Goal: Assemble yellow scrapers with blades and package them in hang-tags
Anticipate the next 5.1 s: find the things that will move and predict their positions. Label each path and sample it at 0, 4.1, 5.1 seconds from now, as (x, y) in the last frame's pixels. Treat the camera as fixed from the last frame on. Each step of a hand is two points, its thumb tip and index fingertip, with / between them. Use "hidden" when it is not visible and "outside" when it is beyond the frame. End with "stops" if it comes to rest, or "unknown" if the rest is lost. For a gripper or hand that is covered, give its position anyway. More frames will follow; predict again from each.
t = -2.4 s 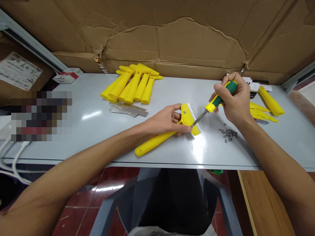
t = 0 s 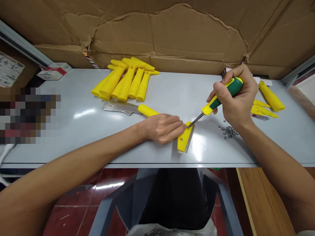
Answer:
yellow scraper with blade: (160, 121) (163, 103) (166, 102)
green and yellow screwdriver: (215, 103) (208, 88) (209, 90)
left hand: (183, 131)/(179, 135) (187, 112)/(186, 114) (190, 114)/(189, 112)
right hand: (211, 81)/(224, 87) (225, 83)/(227, 44) (212, 94)/(221, 59)

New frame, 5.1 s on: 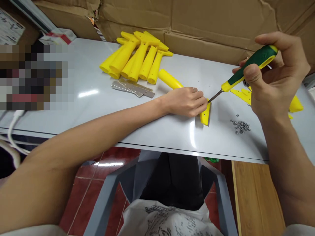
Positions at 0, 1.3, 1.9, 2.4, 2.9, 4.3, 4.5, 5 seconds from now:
green and yellow screwdriver: (240, 75) (241, 68) (225, 93) (231, 100) stops
stack of black and white hang-tags: hidden (273, 71) (273, 71) (273, 71) (273, 71) (256, 74) (253, 73) (242, 70)
left hand: (204, 103)/(202, 102) (205, 100)/(205, 101) (205, 99)/(203, 101) (204, 96)/(202, 99) stops
right hand: (241, 80)/(261, 39) (231, 77)/(236, 52) (218, 99)/(208, 88) (271, 96)/(263, 88) unknown

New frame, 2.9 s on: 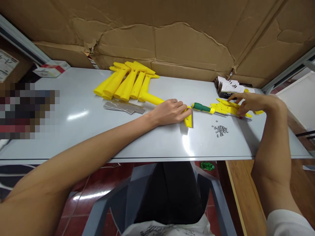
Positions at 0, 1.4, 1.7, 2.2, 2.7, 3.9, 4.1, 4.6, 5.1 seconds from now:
yellow scraper with blade: (163, 104) (163, 104) (163, 104) (163, 104) (163, 104) (163, 71) (154, 63) (164, 59) (170, 63)
stack of black and white hang-tags: (230, 88) (222, 88) (220, 88) (211, 87) stops
black and white hang-tag: hidden hidden hidden hidden hidden (215, 84) (235, 70) (217, 73) (213, 77)
left hand: (186, 108)/(185, 111) (186, 108)/(186, 110) (186, 108)/(186, 110) (186, 108)/(186, 110) (186, 108)/(186, 110) (177, 73)/(170, 74) (133, 41)/(143, 48) (141, 60)/(158, 64) (138, 55)/(154, 60)

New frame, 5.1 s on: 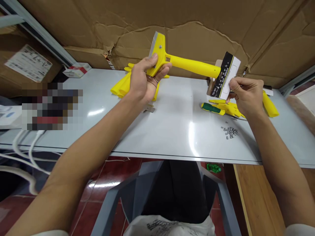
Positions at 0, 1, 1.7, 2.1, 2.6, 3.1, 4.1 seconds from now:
yellow scraper with blade: (181, 63) (207, 95) (203, 98) (267, 91) (249, 100) (246, 99) (249, 100)
black and white hang-tag: (225, 76) (205, 93) (189, 91) (261, 81) (245, 85) stops
yellow scraper with hang-tag: (268, 104) (268, 104) (268, 104) (268, 104) (268, 104) (268, 102) (261, 102)
left hand: (151, 56)/(166, 60) (196, 86)/(192, 91) (188, 86)/(180, 76) (177, 89)/(180, 82) (178, 93)/(181, 87) (179, 95)/(184, 92) (181, 100)/(187, 99)
right hand: (226, 83)/(227, 85) (202, 101)/(210, 95) (207, 103)/(192, 91) (261, 87)/(263, 79) (242, 97)/(240, 88) (263, 96)/(265, 92) (252, 95)/(247, 87)

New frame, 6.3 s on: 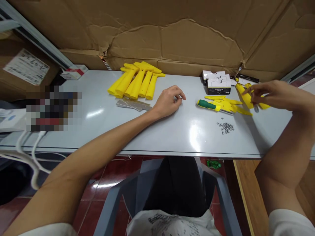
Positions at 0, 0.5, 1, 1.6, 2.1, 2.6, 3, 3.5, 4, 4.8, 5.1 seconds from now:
small thin metal tool: hidden hidden (234, 76) (192, 84) hidden hidden hidden hidden hidden hidden hidden
yellow scraper handle: (137, 84) (137, 84) (137, 84) (137, 84) (137, 84) (137, 84) (137, 83) (159, 70) (177, 116) (174, 127) (174, 127)
steel scraper blade: hidden hidden hidden hidden hidden hidden hidden hidden hidden (143, 108) (150, 102)
left hand: (178, 100)/(184, 101) (179, 101)/(185, 102) (179, 101)/(185, 103) (191, 96)/(191, 91) (122, 69)/(117, 74) (117, 66)/(112, 66) (143, 77)/(137, 74) (163, 72)/(166, 63) (180, 119)/(182, 117) (145, 111)/(147, 106) (159, 100)/(150, 99)

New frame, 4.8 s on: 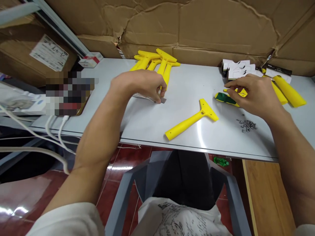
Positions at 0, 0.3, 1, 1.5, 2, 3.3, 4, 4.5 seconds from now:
yellow scraper handle: (192, 121) (192, 121) (192, 121) (192, 121) (192, 121) (197, 101) (192, 105) (190, 106)
steel scraper blade: (157, 99) (166, 93) (210, 88) (217, 86) (222, 85) (222, 95) (220, 97) (219, 98)
left hand: (158, 103)/(160, 97) (176, 90)/(166, 90) (212, 87)/(205, 86) (213, 90)/(209, 79) (211, 100)/(205, 84) (211, 101)/(211, 95) (148, 60)/(145, 65) (159, 66)/(146, 66)
right hand: (230, 91)/(224, 90) (233, 87)/(226, 86) (220, 92)/(217, 87) (225, 95)/(224, 82) (222, 93)/(225, 90) (214, 100)/(222, 98) (212, 102)/(221, 100) (211, 104)/(221, 101)

